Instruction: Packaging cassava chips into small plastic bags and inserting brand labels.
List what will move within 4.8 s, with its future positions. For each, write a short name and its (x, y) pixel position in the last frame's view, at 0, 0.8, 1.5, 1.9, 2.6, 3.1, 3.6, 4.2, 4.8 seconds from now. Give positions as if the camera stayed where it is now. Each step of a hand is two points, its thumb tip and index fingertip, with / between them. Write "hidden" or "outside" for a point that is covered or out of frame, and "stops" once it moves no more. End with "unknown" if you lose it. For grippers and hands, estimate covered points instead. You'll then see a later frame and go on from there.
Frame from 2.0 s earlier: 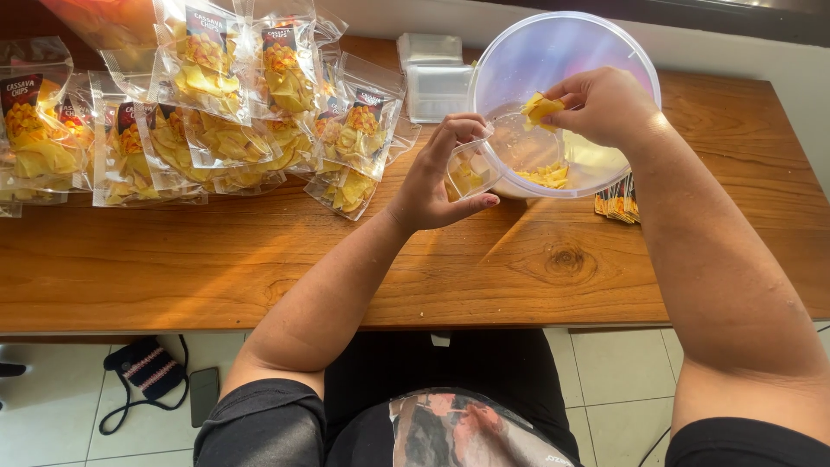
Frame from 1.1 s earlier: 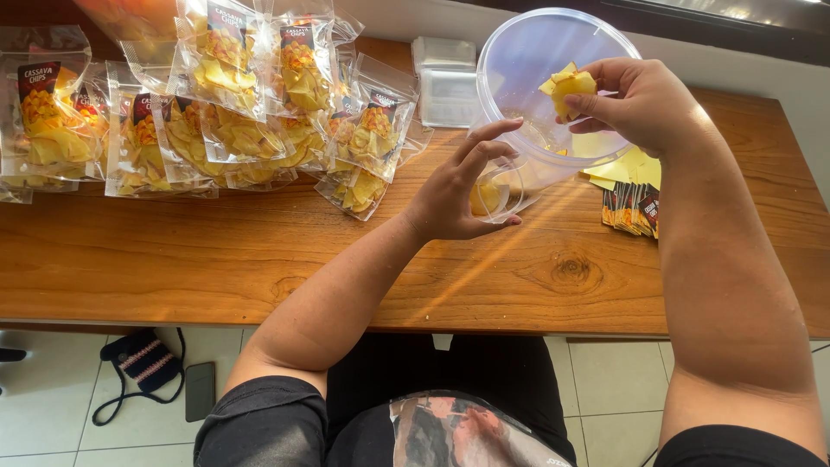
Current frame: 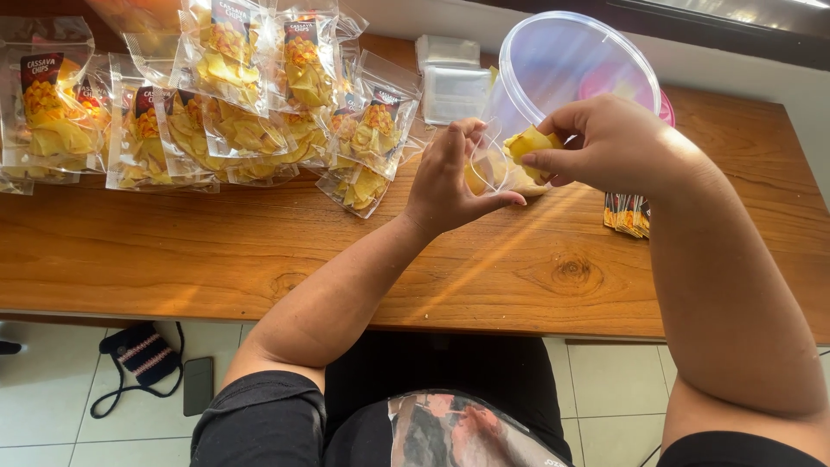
labeled bag of cassava chips: (481, 173) (466, 180) (479, 159) (479, 186) (481, 183) (466, 196) (468, 207) (488, 187) (484, 192)
left hand: (522, 206)/(482, 131) (498, 164)/(486, 117) (479, 171)/(495, 126) (485, 213)/(498, 139) (460, 206)/(470, 121) (468, 185)/(471, 162) (478, 181)/(484, 171) (494, 203)/(491, 169) (492, 203)/(495, 166)
right hand: (527, 163)/(542, 169) (542, 99)/(548, 107) (474, 205)/(499, 152) (449, 225)/(484, 168) (462, 227)/(520, 154) (490, 197)/(494, 168) (493, 194)/(500, 187) (500, 207)/(503, 161) (495, 212)/(527, 173)

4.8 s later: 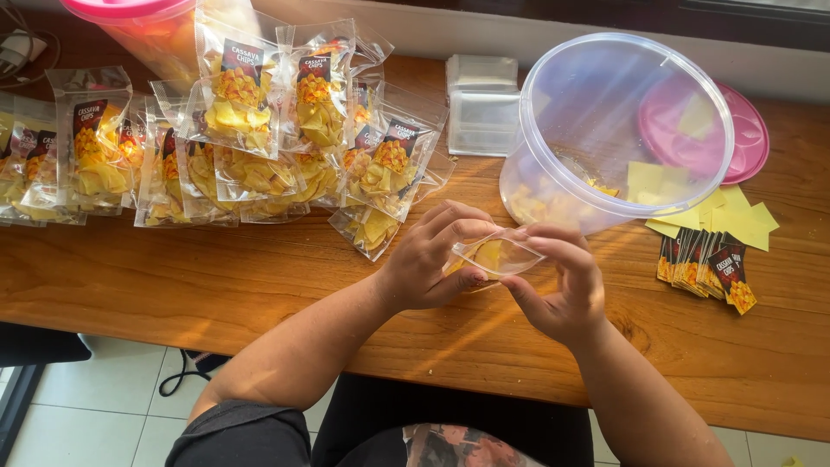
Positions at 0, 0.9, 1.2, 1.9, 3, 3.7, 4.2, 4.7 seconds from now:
labeled bag of cassava chips: (484, 259) (489, 277) (483, 266) (479, 270) (474, 269) (480, 274) (482, 253) (499, 221)
left hand: (488, 277)/(498, 232) (497, 291)/(508, 254) (479, 255)/(485, 243) (473, 246)/(490, 242) (487, 266)/(488, 266) (488, 277)/(486, 270) (482, 254)/(480, 237) (494, 258)/(486, 221)
right hand: (499, 279)/(537, 240) (502, 301)/(505, 272) (521, 270)/(534, 235) (513, 260)/(520, 258) (502, 274)/(510, 271) (496, 279)/(504, 276) (486, 269)/(487, 236) (486, 262)/(508, 242)

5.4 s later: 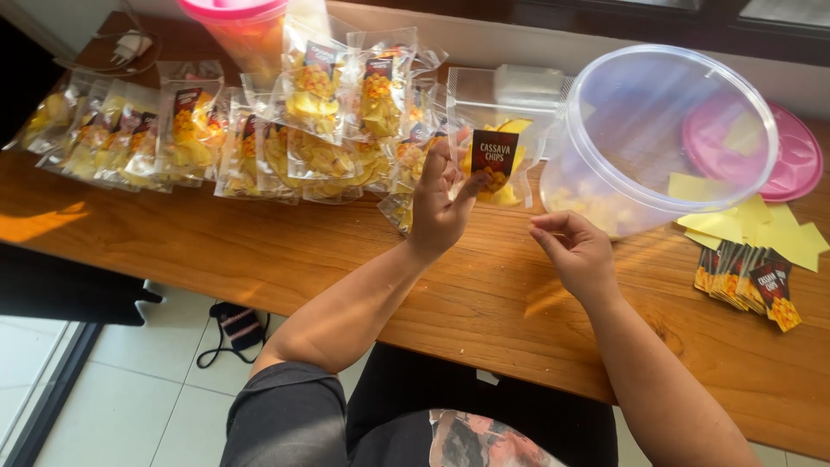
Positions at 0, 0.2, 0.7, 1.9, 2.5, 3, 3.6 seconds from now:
labeled bag of cassava chips: (494, 145) (431, 115) (216, 66) (228, 114) stops
empty clear plastic bag: hidden hidden hidden (523, 118) (537, 121) (522, 220) (533, 186)
left hand: (485, 177)/(468, 136) (415, 146)/(396, 103) (247, 99)/(185, 64) (540, 161)/(547, 122) (538, 130)/(538, 125) (500, 140)/(509, 149) (492, 154)/(487, 156)
right hand: (532, 231)/(536, 223) (531, 230)/(534, 247) (518, 250)/(511, 234) (657, 201)/(658, 204) (660, 211)/(661, 204) (590, 227)/(577, 184) (581, 213)/(652, 164)

